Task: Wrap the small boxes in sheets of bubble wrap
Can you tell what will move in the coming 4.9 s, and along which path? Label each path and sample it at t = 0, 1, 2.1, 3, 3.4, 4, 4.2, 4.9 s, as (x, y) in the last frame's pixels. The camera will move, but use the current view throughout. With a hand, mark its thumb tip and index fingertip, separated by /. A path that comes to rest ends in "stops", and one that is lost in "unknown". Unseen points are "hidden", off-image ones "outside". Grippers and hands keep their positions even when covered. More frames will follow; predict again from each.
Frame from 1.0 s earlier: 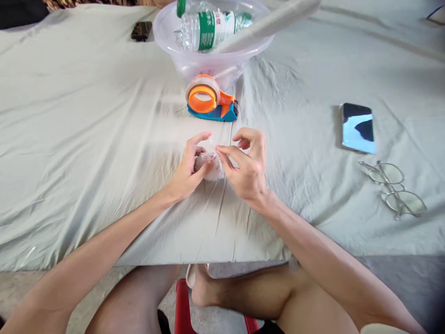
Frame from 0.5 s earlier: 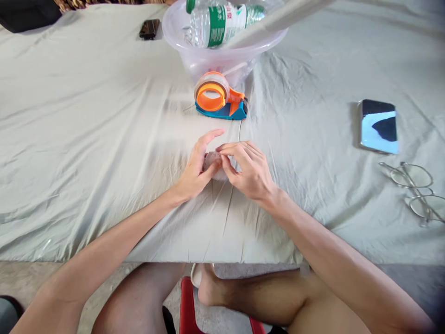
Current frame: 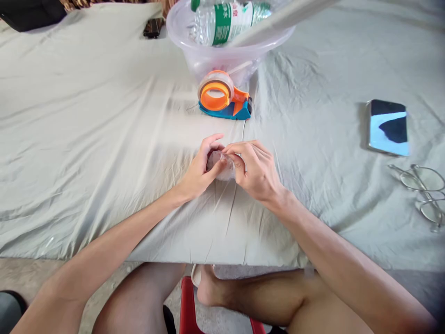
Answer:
left hand: (229, 157)/(225, 135) (228, 157)/(224, 156) (226, 160)/(225, 154) (223, 165)/(224, 153) (224, 166)/(222, 148) (223, 164)/(223, 153) (224, 165)/(223, 151) (223, 171)/(224, 149)
right hand: (232, 150)/(224, 156) (233, 159)/(224, 163) (224, 174)/(223, 176) (228, 158)/(220, 156) (226, 159)/(220, 155) (236, 159)/(223, 159) (236, 160)/(224, 165) (240, 153)/(224, 153)

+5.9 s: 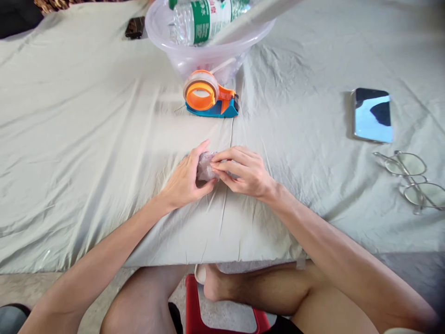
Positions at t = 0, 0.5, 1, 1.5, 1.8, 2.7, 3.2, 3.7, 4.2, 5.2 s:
sheet of bubble wrap: (206, 167) (208, 167) (213, 166) (214, 169) (213, 170) (212, 170) (213, 169) (212, 168) (212, 179) (211, 174)
piece of clear tape: (213, 163) (215, 163) (247, 150) (274, 203) (299, 253) (293, 246) (293, 246) (292, 244) hidden hidden
left hand: (213, 179)/(210, 141) (214, 180)/(213, 141) (213, 180)/(217, 144) (214, 180)/(221, 156) (213, 179)/(221, 156) (216, 182)/(220, 156) (217, 182)/(220, 155) (220, 183)/(220, 149) (202, 177)/(211, 166) (211, 166)/(208, 153)
right hand: (213, 170)/(211, 173) (214, 168)/(212, 173) (252, 119)/(249, 133) (331, 130)/(310, 136) (309, 250)/(297, 252) (294, 274)/(289, 281) (296, 273)/(281, 268) (283, 259)/(277, 252) (224, 156)/(209, 153) (223, 170)/(218, 170)

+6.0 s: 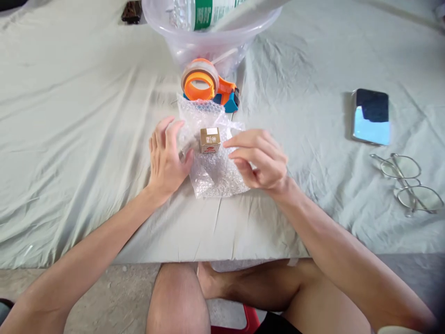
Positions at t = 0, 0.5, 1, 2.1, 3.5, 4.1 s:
small cardboard box with red logo: (210, 140) (209, 139) hidden (262, 124) (207, 149) (210, 149)
left hand: (192, 147)/(187, 127) (198, 154)/(196, 138) (194, 152)/(192, 162) (195, 160)/(196, 138) (195, 169)/(193, 137) (188, 155)/(185, 125)
right hand: (234, 161)/(227, 160) (212, 154)/(213, 122) unknown

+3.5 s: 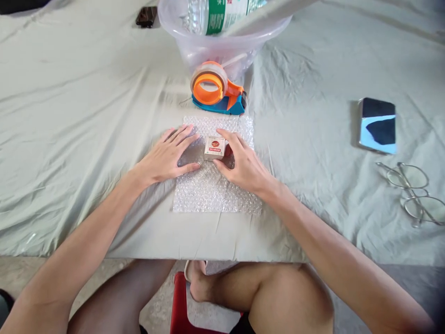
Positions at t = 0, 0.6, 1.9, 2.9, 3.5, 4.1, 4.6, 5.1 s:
sheet of bubble wrap: (216, 172) (216, 172) (221, 169) (209, 167) (208, 163) (213, 165) (214, 165) (212, 173)
left hand: (201, 167)/(200, 135) (196, 153)/(194, 123) (196, 152)/(202, 145) (205, 144)/(203, 136) (208, 143)/(202, 132) (211, 148)/(218, 136) (213, 149)/(199, 120) (212, 148)/(208, 142)
right hand: (217, 161)/(212, 128) (248, 139)/(242, 114) (245, 138)/(251, 122) (215, 153)/(210, 152) (220, 148)/(211, 147) (217, 150)/(214, 142) (215, 154)/(211, 142) (212, 159)/(216, 151)

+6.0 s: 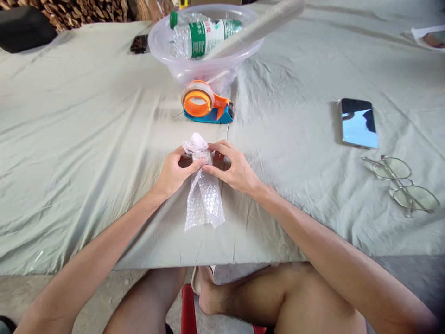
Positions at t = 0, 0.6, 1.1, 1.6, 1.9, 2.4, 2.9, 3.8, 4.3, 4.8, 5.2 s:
sheet of bubble wrap: (203, 183) (205, 186) (210, 190) (201, 185) (199, 184) (203, 183) (210, 182) (202, 159) (202, 149) (201, 151) (199, 155)
left hand: (208, 159)/(202, 153) (206, 161)/(204, 152) (195, 167)/(210, 157) (192, 167)/(211, 149) (193, 164)/(210, 151) (202, 165)/(203, 162) (203, 163)/(195, 171) (204, 163)/(200, 164) (204, 156)/(192, 141) (204, 154)/(193, 139) (199, 146)/(191, 136)
right hand: (199, 168)/(201, 151) (199, 166)/(204, 147) (205, 163)/(209, 164) (218, 157)/(206, 157) (215, 171)/(200, 160) (209, 167)/(208, 165) (204, 168)/(210, 166) (200, 170)/(204, 162) (205, 171)/(207, 168) (201, 165)/(214, 167) (200, 166)/(195, 154)

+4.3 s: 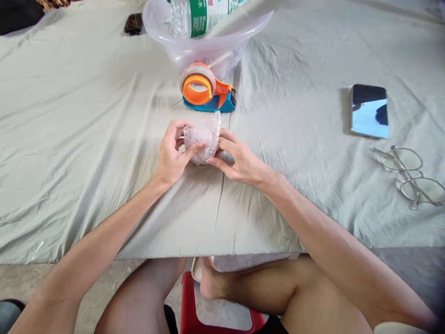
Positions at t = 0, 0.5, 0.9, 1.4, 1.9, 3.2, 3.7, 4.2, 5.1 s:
sheet of bubble wrap: (202, 140) (202, 142) (199, 146) (199, 153) (206, 156) (203, 156) (206, 156) (214, 160) (210, 157)
left hand: (205, 147)/(192, 132) (204, 145)/(194, 129) (200, 137)/(191, 126) (199, 134)/(189, 135) (198, 149)/(204, 142) (215, 169)/(199, 145) (202, 161)/(202, 153) (204, 167)/(210, 163) (203, 166)/(203, 164)
right hand: (206, 162)/(208, 160) (201, 157)/(215, 159) (201, 157)/(195, 145) (197, 160)/(198, 151) (203, 160)/(202, 148) (197, 167)/(200, 148) (209, 164)/(201, 155) (222, 156)/(211, 166) (288, 250)/(272, 234)

